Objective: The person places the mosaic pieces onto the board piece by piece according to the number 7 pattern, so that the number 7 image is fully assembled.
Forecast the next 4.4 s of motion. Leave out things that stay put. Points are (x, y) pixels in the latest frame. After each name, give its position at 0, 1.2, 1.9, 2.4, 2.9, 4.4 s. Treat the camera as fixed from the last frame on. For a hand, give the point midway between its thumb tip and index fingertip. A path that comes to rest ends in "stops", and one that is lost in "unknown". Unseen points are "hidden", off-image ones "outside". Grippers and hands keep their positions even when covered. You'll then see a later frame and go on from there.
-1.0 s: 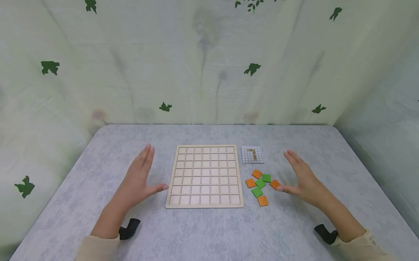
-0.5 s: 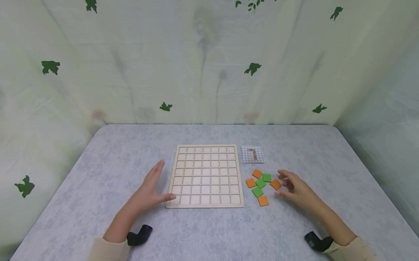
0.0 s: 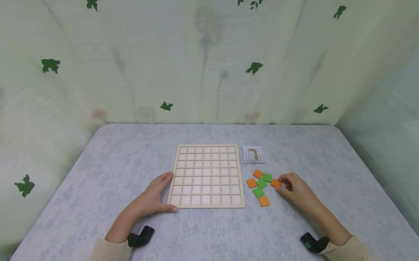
orange square tile: (276, 184) (204, 146) (199, 155) stops
green square tile: (268, 178) (268, 178) (268, 178) (268, 178) (268, 178) (258, 161)
right hand: (271, 184) (199, 146) (193, 155) (197, 146) (236, 146) (252, 162)

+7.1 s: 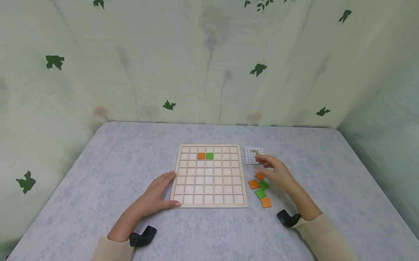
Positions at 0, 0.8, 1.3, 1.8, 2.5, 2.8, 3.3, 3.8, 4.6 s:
orange square tile: (260, 176) (258, 169) (233, 149) (218, 151) (218, 156) stops
green square tile: (264, 185) (264, 185) (264, 185) (264, 185) (264, 185) (264, 185) (264, 185) (263, 185) (252, 171)
right hand: (248, 163) (249, 169) (225, 149) (211, 150) (210, 154) (219, 145) (244, 161) (255, 184) (244, 171)

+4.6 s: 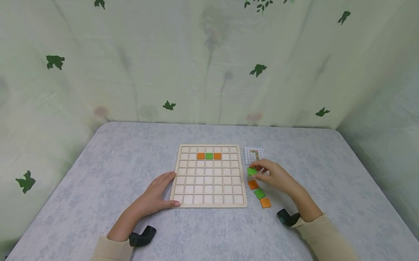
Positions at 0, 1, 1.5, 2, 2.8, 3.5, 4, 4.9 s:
green square tile: (252, 171) (218, 163) stops
orange square tile: (253, 184) (253, 184) (253, 184) (253, 184) (252, 182) (240, 172) (220, 168) (217, 172)
right hand: (244, 172) (211, 162) (211, 161) (229, 160) (243, 183) (232, 174) (212, 168) (212, 166)

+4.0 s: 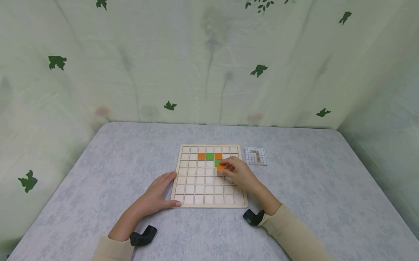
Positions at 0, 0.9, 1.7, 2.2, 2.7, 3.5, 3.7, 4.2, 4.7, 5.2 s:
green square tile: (260, 194) (260, 194) (260, 194) (257, 192) (248, 182) (219, 179) stops
right hand: (213, 168) (213, 166) (250, 187) (250, 191) (241, 183) (212, 180) (211, 180) (232, 176) (254, 195) (256, 203)

